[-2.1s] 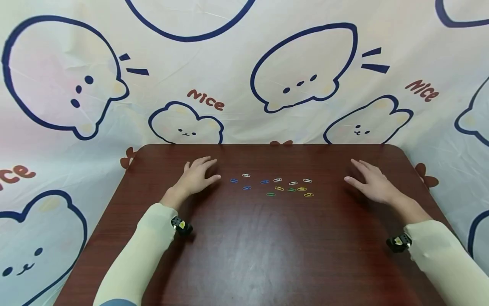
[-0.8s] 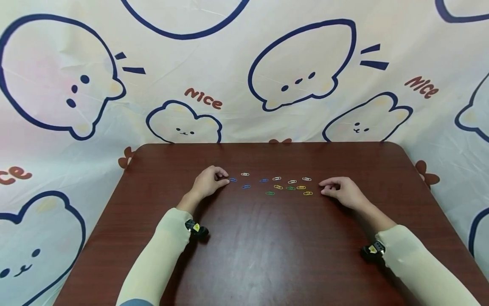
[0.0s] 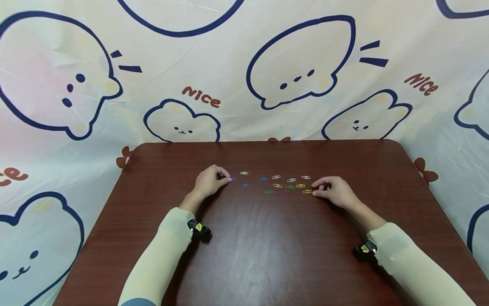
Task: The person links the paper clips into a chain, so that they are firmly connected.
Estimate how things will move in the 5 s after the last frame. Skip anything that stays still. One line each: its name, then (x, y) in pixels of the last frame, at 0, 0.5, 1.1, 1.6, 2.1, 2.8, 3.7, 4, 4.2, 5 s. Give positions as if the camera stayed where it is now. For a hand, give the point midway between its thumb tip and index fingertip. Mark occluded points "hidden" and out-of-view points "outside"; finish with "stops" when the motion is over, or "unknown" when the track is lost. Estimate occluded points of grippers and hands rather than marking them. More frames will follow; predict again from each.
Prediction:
blue paper clip: (232, 178) (231, 179) (229, 175) (228, 178) (228, 172) (243, 163) (261, 163) (265, 164) stops
yellow paper clip: (307, 192) (306, 193) (309, 189) (310, 185) (313, 182) (307, 170) (281, 162) (274, 163) stops
left hand: (225, 180) (224, 179) (220, 174) (221, 175) (220, 171) (235, 164) (252, 164) (256, 165) stops
right hand: (308, 191) (305, 193) (308, 192) (307, 187) (309, 183) (305, 171) (279, 163) (272, 162) stops

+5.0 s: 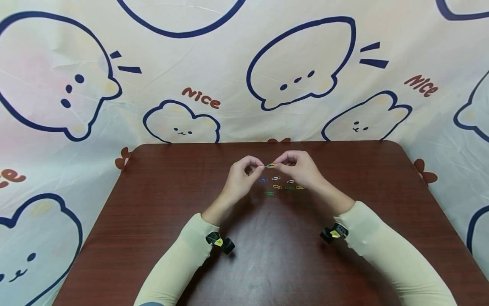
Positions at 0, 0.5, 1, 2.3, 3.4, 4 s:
right hand: (269, 165) (273, 163) (273, 163) (270, 165) (297, 166) (307, 173)

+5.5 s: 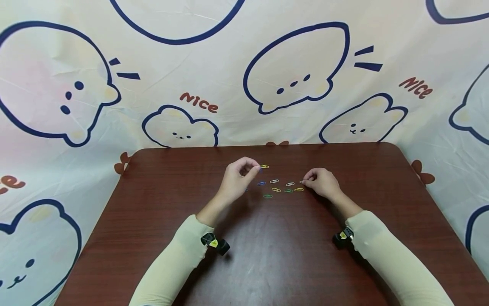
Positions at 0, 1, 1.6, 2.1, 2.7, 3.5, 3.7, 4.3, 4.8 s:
white paper clip: (303, 182) (305, 176) (300, 169) (292, 166) (280, 164) stops
right hand: (299, 181) (302, 177) (298, 168) (289, 166) (278, 163) (273, 164) (276, 164) (272, 164) (276, 163)

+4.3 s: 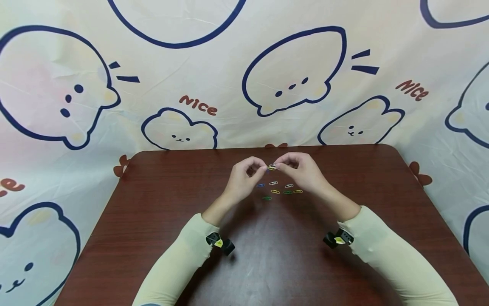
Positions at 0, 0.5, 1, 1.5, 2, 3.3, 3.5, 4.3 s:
right hand: (271, 166) (275, 164) (274, 164) (272, 165) (269, 166) (286, 172) (292, 175) (301, 189)

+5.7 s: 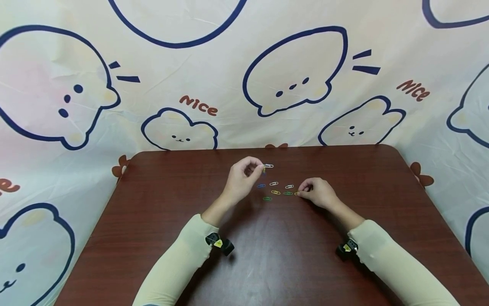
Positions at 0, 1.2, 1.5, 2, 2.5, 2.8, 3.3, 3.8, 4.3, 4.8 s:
blue paper clip: (264, 175) (262, 174) (263, 174) (264, 175) (267, 175) (268, 176) (268, 176) (270, 177) (268, 179) (286, 182)
yellow paper clip: (264, 170) (262, 169) (263, 169) (264, 170) (267, 170) (268, 170) (268, 171) (268, 173) (268, 174) (286, 176)
white paper clip: (269, 166) (267, 164) (268, 165) (268, 166) (271, 166) (271, 166) (271, 167) (271, 167) (271, 168) (287, 171)
yellow paper clip: (297, 194) (300, 186) (298, 178) (291, 172) (278, 166) (273, 165) (273, 165) (278, 166) (277, 165) (284, 168)
right hand: (294, 193) (297, 185) (295, 178) (289, 171) (276, 165) (271, 164) (270, 164) (275, 165) (275, 163) (280, 166)

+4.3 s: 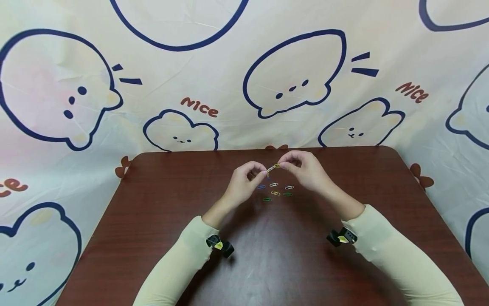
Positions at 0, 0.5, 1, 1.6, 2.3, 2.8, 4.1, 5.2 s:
blue paper clip: (268, 179) (286, 182) (278, 182) (279, 183) (277, 183) stops
yellow paper clip: (268, 175) (286, 177) (279, 178) (279, 178) (276, 179) (274, 179) (276, 179) (272, 179)
white paper clip: (270, 169) (286, 172) (280, 173) (280, 173) (275, 174) stops
right hand: (274, 164) (279, 167) (276, 167) (274, 168) (286, 169) (292, 177) (285, 186) (286, 186)

